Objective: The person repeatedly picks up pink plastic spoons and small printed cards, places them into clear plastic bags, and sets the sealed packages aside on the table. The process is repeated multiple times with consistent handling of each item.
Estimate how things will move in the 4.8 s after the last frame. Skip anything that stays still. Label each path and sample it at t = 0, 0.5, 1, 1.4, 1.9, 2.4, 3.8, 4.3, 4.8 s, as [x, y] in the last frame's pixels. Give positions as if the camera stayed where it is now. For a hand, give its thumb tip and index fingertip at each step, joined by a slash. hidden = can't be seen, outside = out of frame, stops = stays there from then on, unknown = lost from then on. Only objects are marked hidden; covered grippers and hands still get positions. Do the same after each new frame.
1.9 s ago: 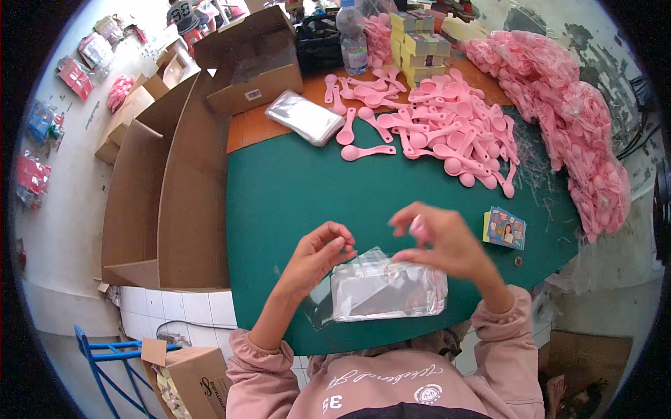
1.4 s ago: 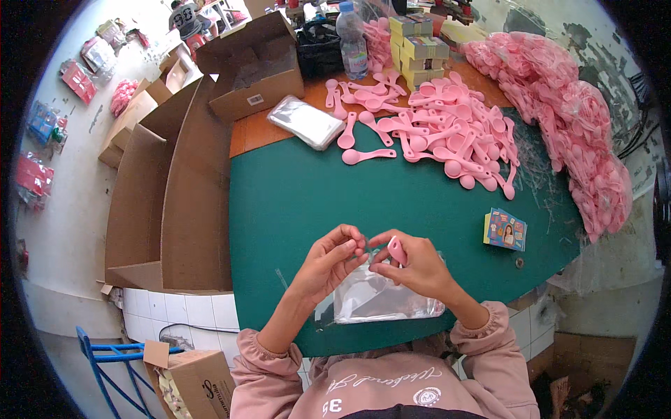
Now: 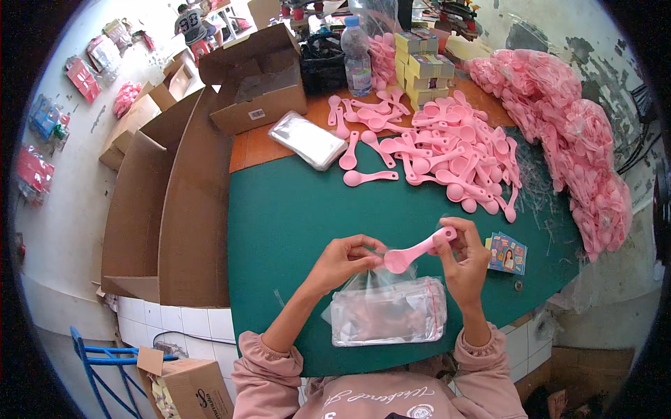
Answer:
pink plastic spoon: [417, 250] [430, 270] [440, 245] [420, 256] [384, 268] [294, 235] [379, 269] [384, 272] [376, 254]
clear plastic bag: [367, 285] [379, 285] [380, 275] [386, 278] [398, 255] [294, 229] [391, 259] [394, 261] [383, 244]
printed card with yellow back: [507, 253] [507, 253] [507, 253] [507, 253] [507, 253] [507, 253] [433, 263] [403, 259] [374, 239]
left hand: [380, 260]/[380, 253] [392, 269]/[395, 267] [387, 259]/[393, 249] [400, 256]/[407, 246] [403, 229]/[415, 242] [288, 196]/[304, 219] [395, 240]/[395, 246] [404, 248]/[400, 239] [362, 252]/[366, 234]
right hand: [439, 236]/[444, 223] [450, 251]/[456, 238] [463, 239]/[471, 230] [439, 241]/[456, 230] [452, 273]/[433, 242] [529, 230]/[535, 225] [447, 256]/[442, 246] [418, 264]/[419, 251] [413, 243]/[414, 237]

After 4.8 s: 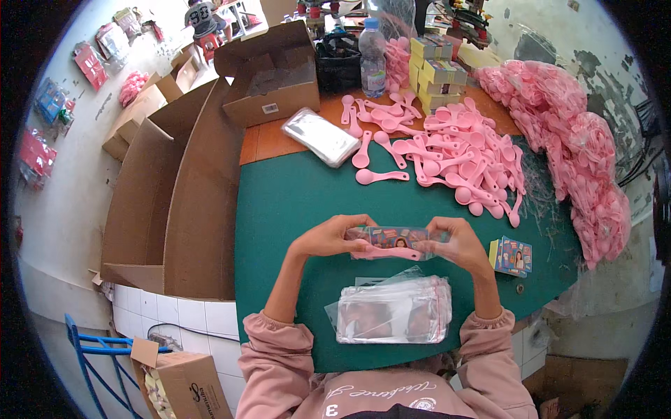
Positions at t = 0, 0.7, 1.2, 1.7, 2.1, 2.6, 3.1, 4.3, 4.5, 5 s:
pink plastic spoon: [386, 252] hidden hidden [379, 238] [382, 240] [385, 239] [381, 240] [384, 248] [383, 249] [337, 238]
clear plastic bag: [393, 243] [380, 230] [375, 227] [367, 224] [369, 226] [371, 223] [369, 227] [371, 225] [370, 226] [318, 207]
printed card with yellow back: [386, 237] [379, 224] [374, 220] [366, 213] [368, 216] [369, 215] [368, 215] [371, 223] [370, 224] [319, 205]
left hand: [373, 249]/[377, 232] [371, 238]/[369, 225] [369, 260]/[350, 225] [365, 252]/[348, 218] [368, 257]/[348, 218] [369, 262]/[349, 217] [366, 252]/[353, 218] [361, 251]/[355, 245] [362, 252]/[359, 245] [330, 238]/[324, 226]
right hand: [422, 243]/[423, 237] [402, 251]/[399, 225] [378, 283]/[379, 272] [398, 288]/[400, 279] [396, 279]/[399, 268] [376, 280]/[375, 270] [531, 182]/[530, 172] [392, 243]/[397, 238] [390, 245]/[389, 235] [403, 192]/[400, 180]

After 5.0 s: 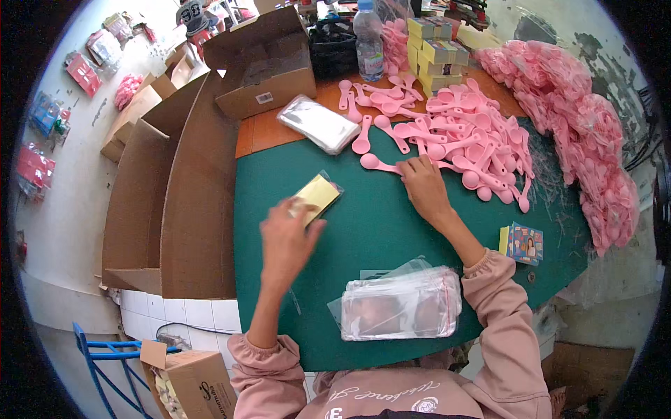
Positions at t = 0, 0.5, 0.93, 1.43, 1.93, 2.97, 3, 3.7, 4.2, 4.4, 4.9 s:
pink plastic spoon: [336, 231] [289, 220] stops
pink plastic spoon: [384, 166] [436, 199] [427, 218] [422, 225] [392, 247] [369, 254] [369, 254] [362, 252] [361, 256] [372, 263] [393, 241]
clear plastic bag: [396, 274] [403, 257] [391, 262] [395, 255] [391, 242] [387, 240] [387, 240] [379, 243] [378, 249] [383, 257] [405, 234]
printed card with yellow back: [525, 244] [525, 244] [525, 244] [525, 244] [525, 244] [454, 212] [443, 207] [421, 221] [414, 233] [396, 252] [397, 226]
left hand: [329, 231]/[322, 218] [401, 256]/[403, 247] [396, 238]/[398, 224] [398, 238]/[401, 222] [394, 220]/[405, 230] [395, 219]/[405, 228] [395, 219]/[405, 227] [389, 219]/[394, 228] [393, 227]/[394, 232] [404, 238]/[408, 217] [370, 242]/[377, 209]
right hand: [404, 179]/[400, 166] [454, 187]/[461, 180] [442, 199]/[451, 189] [432, 206]/[444, 194] [440, 228]/[419, 223] [489, 200]/[490, 194] [470, 196]/[471, 190] [442, 203]/[445, 198] [430, 217]/[435, 211] [411, 242]/[416, 230] [415, 231]/[428, 226]

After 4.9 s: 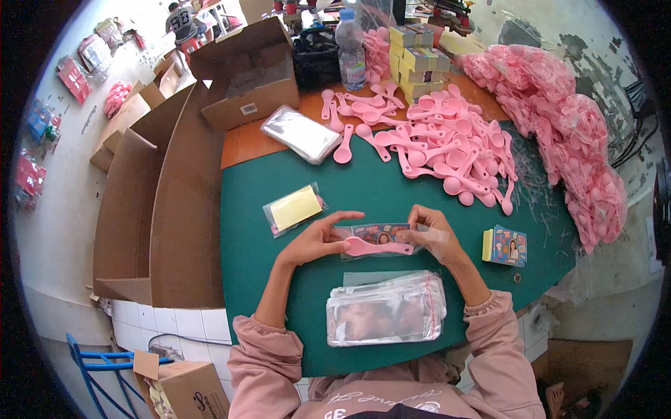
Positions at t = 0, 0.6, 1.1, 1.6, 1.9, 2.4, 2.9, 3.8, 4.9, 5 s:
pink plastic spoon: [376, 247] [380, 246] [382, 227] [375, 215] [371, 208] [374, 212] [372, 215] [376, 220] [275, 203] [275, 203]
clear plastic bag: [388, 240] [388, 240] [390, 221] [366, 201] [366, 197] [366, 198] [365, 203] [363, 198] [287, 184] [287, 184]
printed card with yellow back: [381, 233] [382, 233] [384, 214] [364, 189] [366, 180] [366, 187] [365, 187] [363, 193] [291, 181] [291, 181]
left hand: [354, 248]/[360, 216] [356, 238]/[364, 219] [352, 219]/[352, 198] [352, 229]/[337, 205] [354, 236]/[344, 209] [357, 232]/[350, 210] [354, 230]/[361, 225] [358, 232]/[355, 229] [389, 278]/[386, 262] [405, 294]/[405, 278]
right hand: [399, 237]/[412, 232] [397, 232]/[404, 233] [402, 221]/[401, 215] [370, 244]/[363, 216] [373, 233]/[369, 213] [365, 249]/[367, 240] [481, 163]/[487, 150] [387, 222]/[390, 221] [470, 194]/[473, 184] [461, 193]/[462, 183]

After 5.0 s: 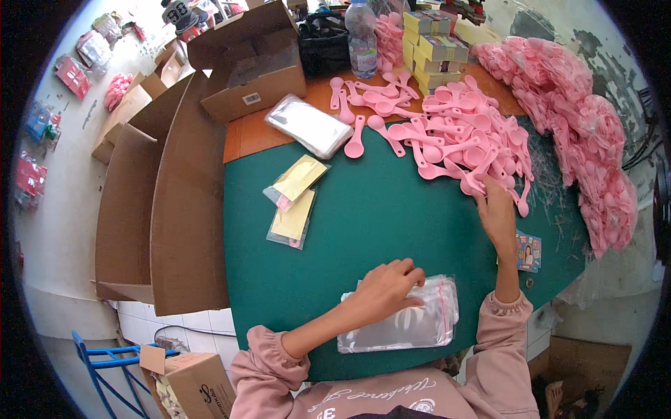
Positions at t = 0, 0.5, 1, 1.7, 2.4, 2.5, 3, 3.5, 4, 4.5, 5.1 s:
pink plastic spoon: [464, 175] [463, 177] [429, 211] [402, 230] [364, 253] [364, 253] [366, 256] [371, 262] [371, 261] [396, 249] [412, 214]
clear plastic bag: [396, 313] [397, 313] [377, 253] [385, 249] [388, 234] [388, 236] [384, 245] [386, 255] [390, 251] [396, 243] [406, 205]
printed card with yellow back: [528, 251] [528, 251] [528, 251] [528, 251] [531, 249] [535, 247] [426, 226] [401, 250] [397, 248] [396, 237] [400, 187]
left hand: [418, 297]/[418, 281] [416, 290]/[414, 283] [387, 235]/[384, 222] [390, 228]/[395, 233] [388, 214]/[397, 221] [388, 215]/[397, 221] [394, 222]/[397, 228] [399, 233]/[404, 223] [398, 234]/[403, 219] [391, 249]/[392, 225] [375, 217]/[371, 198]
right hand: [479, 192]/[479, 181] [477, 184]/[472, 175] [455, 191]/[462, 182] [428, 205]/[432, 204] [544, 239]/[553, 234] [545, 234]/[554, 231] [431, 217]/[441, 205] [419, 233]/[411, 228] [424, 236]/[416, 230] [418, 237]/[417, 230] [413, 221]/[417, 204]

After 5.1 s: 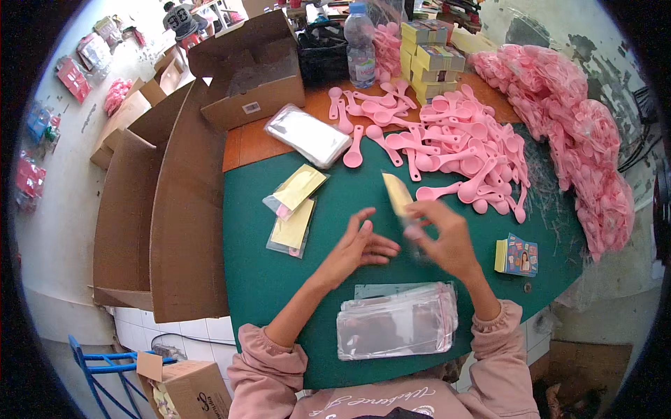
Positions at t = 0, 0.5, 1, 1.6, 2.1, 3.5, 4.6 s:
pink plastic spoon: [411, 222] hidden hidden hidden hidden hidden [402, 237]
clear plastic bag: [405, 213] [389, 212] stops
printed card with yellow back: [398, 195] [389, 202] stops
left hand: [374, 226]/[369, 207] [371, 241]/[362, 220] [370, 247]/[363, 217] [368, 246]/[365, 220] [371, 248]/[363, 218] [374, 254]/[379, 222] [376, 248]/[386, 238]
right hand: [411, 229]/[415, 212] [382, 265]/[384, 251] [379, 264]/[383, 259] [383, 265]/[385, 253] [385, 261]/[386, 255] [380, 265]/[381, 255] [408, 245]/[411, 235]

